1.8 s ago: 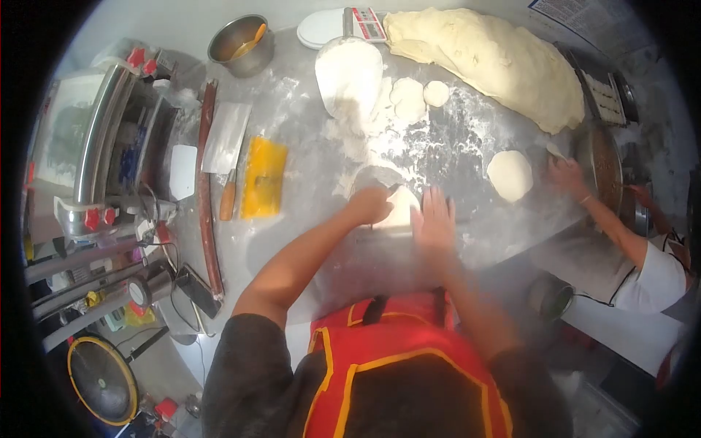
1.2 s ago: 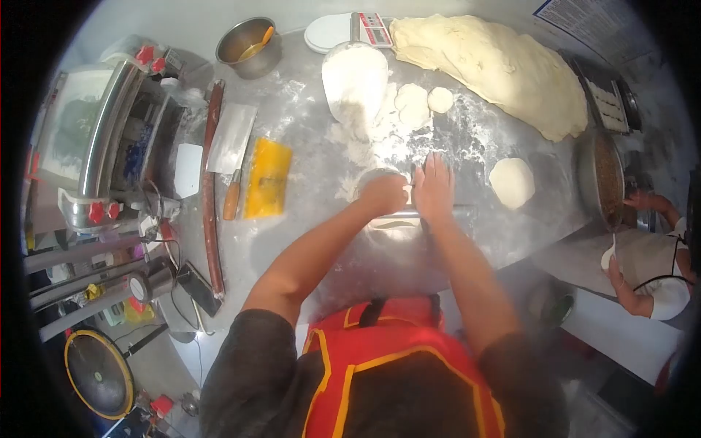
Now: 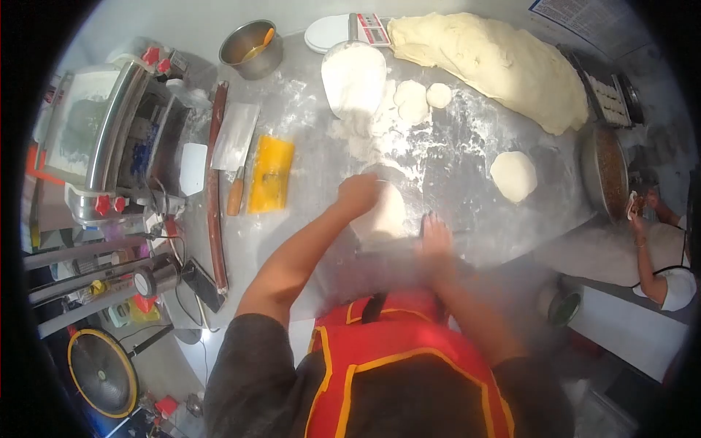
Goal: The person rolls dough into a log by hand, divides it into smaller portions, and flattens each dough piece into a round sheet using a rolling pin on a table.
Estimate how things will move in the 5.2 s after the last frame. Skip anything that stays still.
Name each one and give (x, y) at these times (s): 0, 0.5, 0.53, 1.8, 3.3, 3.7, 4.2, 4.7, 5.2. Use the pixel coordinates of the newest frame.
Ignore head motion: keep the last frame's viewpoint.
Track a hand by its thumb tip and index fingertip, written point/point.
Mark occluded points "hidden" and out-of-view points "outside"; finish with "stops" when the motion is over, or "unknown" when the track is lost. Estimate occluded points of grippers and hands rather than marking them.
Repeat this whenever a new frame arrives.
metal rolling pin: (414, 241) (415, 251) (416, 253) (423, 248) (396, 249) (412, 244) stops
round dough sheet: (379, 214) (388, 214) (400, 214) (497, 159) stops
round dough piece: (413, 108) (413, 108) (413, 108) (413, 108) (413, 108) (413, 108) (414, 105) (392, 196) (392, 209)
left hand: (380, 193)/(375, 187) (405, 208)/(410, 197) (414, 208)/(421, 197) (448, 222)/(447, 218) (199, 196)/(198, 197) (264, 140)/(254, 131) (420, 112)/(426, 106) (411, 199)/(416, 181) (420, 205)/(422, 177)
right hand: (413, 226)/(427, 204) (412, 256)/(424, 226) (413, 263)/(424, 233) (412, 257)/(422, 234) (405, 258)/(416, 237) stops

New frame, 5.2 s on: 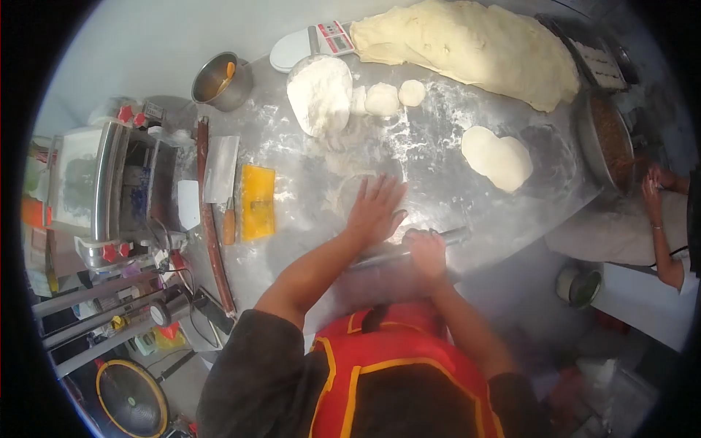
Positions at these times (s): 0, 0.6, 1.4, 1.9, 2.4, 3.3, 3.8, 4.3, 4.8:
metal rolling pin: (409, 249) (406, 250) (390, 195) (389, 234) (410, 260) (401, 225) (401, 219) stops
round dough piece: (378, 219) (379, 228) (384, 209) (385, 220) (331, 210) (390, 210) (389, 218) (390, 211) (390, 212)
left hand: (404, 212)/(402, 183) (374, 229)/(373, 217) (375, 170)/(359, 142) (377, 219)/(371, 202) (319, 212)/(309, 202) (387, 213)/(384, 208) (381, 211)/(379, 209) (383, 211)/(381, 207) (389, 207)/(384, 204)
right hand: (397, 263)/(406, 241) (417, 259)/(417, 243) (412, 174)/(424, 150) (408, 245)/(406, 228) (428, 267)/(425, 245) (398, 195)/(410, 173) (396, 189)/(406, 169) (393, 183)/(404, 162) (391, 179)/(406, 160)

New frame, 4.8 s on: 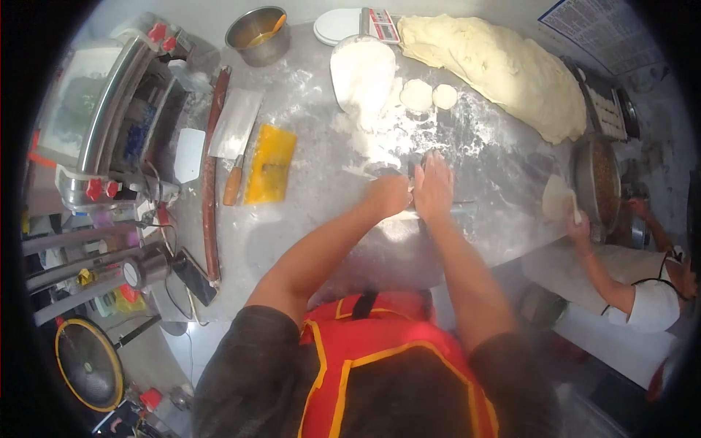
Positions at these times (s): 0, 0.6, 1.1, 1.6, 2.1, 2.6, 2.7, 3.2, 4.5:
metal rolling pin: (421, 207) (416, 219) (417, 232) (422, 244) (421, 245) (425, 246) (423, 246) (415, 239) (410, 225)
round dough piece: (401, 203) (394, 205) (393, 211) (487, 175) stops
round dough piece: (416, 95) (416, 95) (416, 95) (422, 91) (395, 198) (419, 200) (417, 200) (405, 223) (410, 205)
left hand: (406, 197)/(401, 193) (401, 196)/(397, 189) (406, 206)/(401, 199) (423, 99)/(425, 88) (411, 201)/(417, 184) (442, 207)/(451, 178) (442, 205)/(450, 176) (391, 226)/(395, 206) (405, 194)/(404, 179)
right hand: (417, 171)/(432, 156) (414, 197)/(429, 179) (411, 218)/(427, 194) (414, 252)/(421, 224) (410, 253)/(420, 227) (412, 253)/(422, 227) (412, 251)/(419, 227) (430, 255)/(434, 235) (430, 242)/(433, 227)

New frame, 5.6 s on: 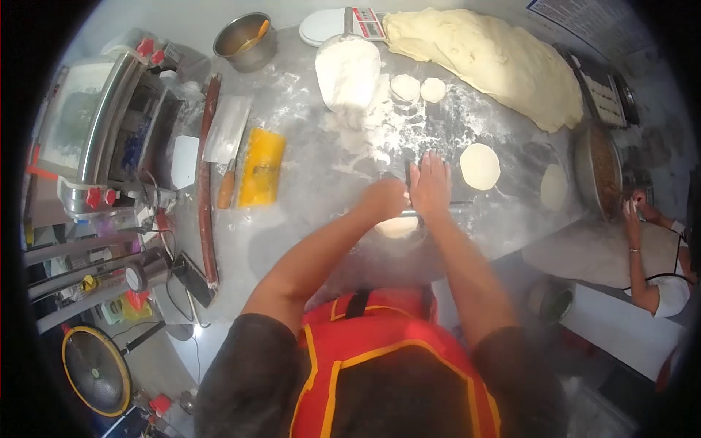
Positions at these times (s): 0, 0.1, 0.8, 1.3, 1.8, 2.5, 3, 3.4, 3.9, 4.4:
metal rolling pin: (417, 210) (413, 226) (406, 233) (405, 226) (406, 222) (407, 226) (412, 235) (416, 244) stops
round dough piece: (396, 217) (394, 212) (392, 214) (388, 209) (389, 206) (382, 210) (384, 214) (487, 165) stops
round dough piece: (433, 90) (433, 90) (433, 90) (433, 90) (433, 90) (433, 90) (433, 90) (431, 89) (372, 210) (397, 191)
left hand: (401, 202)/(398, 193) (395, 201)/(391, 191) (387, 200)/(383, 198) (390, 201)/(386, 197) (393, 199)/(386, 195) (391, 195)/(387, 188) (394, 202)/(391, 197) (445, 102)/(446, 87) (386, 208)/(399, 191) (427, 194)/(430, 161)
right hand: (411, 177)/(428, 160) (411, 208)/(426, 190) (409, 209)/(423, 189) (407, 200)/(423, 182) (406, 194)/(421, 175) (407, 210)/(421, 190) (405, 230)/(417, 204) (408, 254)/(412, 227) stops

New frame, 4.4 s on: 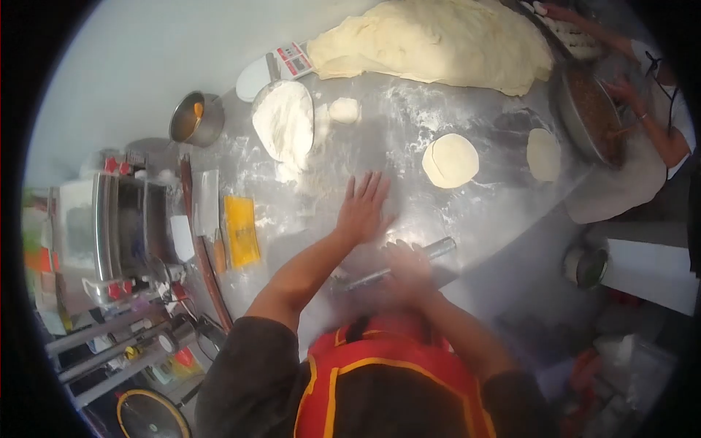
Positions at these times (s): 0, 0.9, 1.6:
metal rolling pin: (395, 266) (371, 228) (373, 248)
left hand: (392, 213)/(385, 180) (349, 209)/(334, 181) (353, 240)/(344, 221)
right hand: (385, 278)/(387, 253) (396, 210)/(405, 184) (391, 257)/(391, 236)

